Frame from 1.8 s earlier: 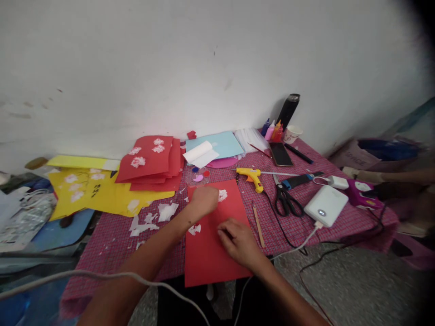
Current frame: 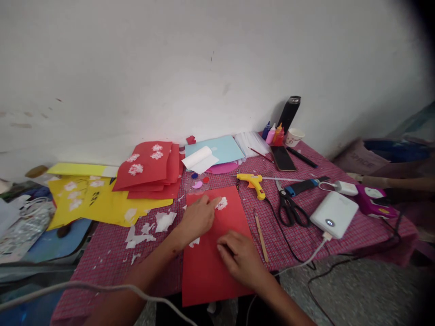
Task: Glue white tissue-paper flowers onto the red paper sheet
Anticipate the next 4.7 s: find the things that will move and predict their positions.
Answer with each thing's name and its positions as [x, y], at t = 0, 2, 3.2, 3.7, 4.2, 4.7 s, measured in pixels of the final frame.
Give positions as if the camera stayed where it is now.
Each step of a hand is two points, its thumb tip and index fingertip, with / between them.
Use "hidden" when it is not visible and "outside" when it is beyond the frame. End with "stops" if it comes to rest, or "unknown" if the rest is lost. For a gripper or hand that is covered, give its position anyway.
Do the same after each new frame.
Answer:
yellow hot glue gun: [254, 183] [254, 183] [271, 188] [251, 205] stops
left hand: [212, 210]/[219, 199] [209, 215]/[221, 207] [210, 214]/[220, 208] [208, 213]/[216, 209] [210, 211]/[219, 206] [210, 214]/[218, 212]
right hand: [222, 246]/[218, 249] [245, 236]/[239, 228] [263, 200]/[260, 194] [248, 214]/[246, 212] stops

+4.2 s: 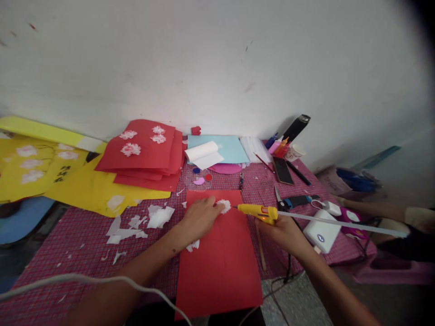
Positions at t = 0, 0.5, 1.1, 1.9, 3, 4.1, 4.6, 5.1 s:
yellow hot glue gun: [262, 213] [257, 213] [244, 212] [243, 210] [244, 209] [247, 209] [263, 186] [255, 186]
left hand: [213, 212]/[221, 208] [214, 215]/[221, 213] [215, 215]/[222, 213] [214, 216]/[221, 212] [213, 216]/[221, 212] [214, 216]/[221, 212] [212, 217]/[216, 216] [196, 195]/[204, 195]
right hand: [258, 220]/[252, 216] [255, 220]/[249, 218] [250, 218]/[247, 220] [248, 217]/[247, 219] [250, 215]/[250, 220] [252, 214]/[253, 219] [262, 194]/[262, 199] [255, 194]/[257, 197]

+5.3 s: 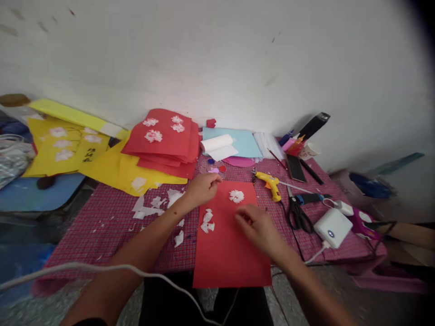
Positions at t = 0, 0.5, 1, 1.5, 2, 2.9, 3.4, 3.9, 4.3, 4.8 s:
small white tissue petal: [211, 226] [215, 227] [235, 205] [236, 207] [239, 198] [239, 198] hidden hidden hidden hidden
left hand: [214, 183]/[222, 183] [216, 185]/[223, 185] [233, 209]/[233, 205] [232, 206]/[234, 206] [222, 198]/[225, 202] [222, 199]/[224, 203] [222, 202]/[237, 196] [226, 201]/[241, 194] [229, 200]/[244, 194] [189, 231]/[199, 217]
right hand: [241, 214]/[237, 215] [221, 226]/[217, 228] [237, 205]/[236, 208] [238, 207]/[237, 210] [244, 197]/[242, 200] [245, 201]/[240, 198] [240, 225]/[234, 224] [241, 226]/[237, 227] stops

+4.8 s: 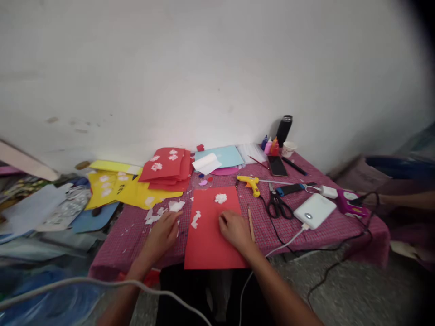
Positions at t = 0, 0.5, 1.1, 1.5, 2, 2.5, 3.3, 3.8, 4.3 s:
yellow hot glue gun: [251, 183] [251, 183] [251, 183] [251, 183] [251, 183] [251, 183] [251, 183] [251, 182] [264, 181]
left hand: [176, 223]/[184, 213] [163, 276]/[173, 261] [193, 225]/[203, 217] [196, 221]/[200, 225] [192, 210]/[196, 214] [196, 203]/[200, 205] [196, 212]/[197, 216] [194, 228]/[195, 234] [197, 240]/[200, 237]
right hand: [222, 218]/[221, 221] [235, 226]/[233, 223] [246, 224]/[247, 221] [247, 224]/[248, 222] [247, 224]/[247, 223] [247, 223]/[247, 222] [249, 217]/[250, 216] [251, 190]/[255, 191] [257, 199]/[261, 195]

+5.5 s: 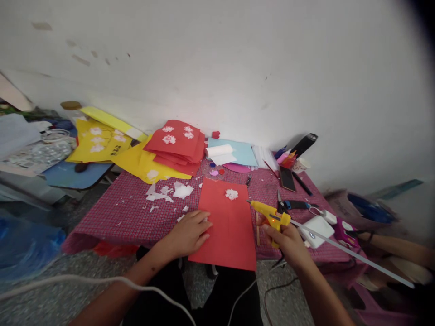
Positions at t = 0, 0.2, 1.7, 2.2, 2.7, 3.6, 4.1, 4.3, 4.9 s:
yellow hot glue gun: [273, 217] [260, 215] [225, 204] [226, 205] [227, 205] [262, 196] [267, 188] [261, 184] [259, 188]
left hand: [208, 235]/[213, 228] [209, 234]/[213, 229] [200, 232]/[204, 227] [201, 231]/[204, 228] [201, 232]/[204, 227] [201, 231]/[204, 227] [201, 230]/[205, 228] [201, 231]/[205, 227] [194, 212]/[202, 205]
right hand: [263, 224]/[261, 224] [254, 222]/[252, 225] [223, 213]/[223, 215] [224, 213]/[221, 211] [225, 213]/[222, 212] [257, 202]/[260, 208] [262, 190]/[264, 199] [258, 186]/[260, 195] [248, 212]/[248, 214]

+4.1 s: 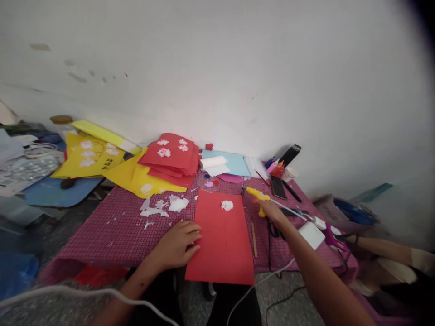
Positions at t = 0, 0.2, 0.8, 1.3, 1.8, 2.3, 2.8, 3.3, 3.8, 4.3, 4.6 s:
small white tissue petal: hidden hidden hidden [195, 232] [200, 218] [201, 212] [200, 217] [201, 213] [209, 207] [207, 213] [205, 214]
left hand: [198, 245]/[203, 242] [198, 245]/[203, 242] [191, 226]/[199, 219] [188, 188]/[192, 187] [198, 210]/[200, 209] [200, 214]/[201, 212] [197, 219]/[199, 212] [200, 216]/[201, 212] [194, 209]/[199, 208] [192, 213]/[198, 214] [192, 213]/[198, 214]
right hand: [256, 200]/[258, 209] [252, 196]/[254, 205] [244, 222]/[244, 225] [200, 236]/[197, 234] [204, 219]/[206, 223] [203, 214]/[205, 217] [201, 217]/[202, 219] [201, 213]/[202, 213] [212, 207]/[211, 210] [211, 213]/[210, 216] [209, 213]/[209, 217]

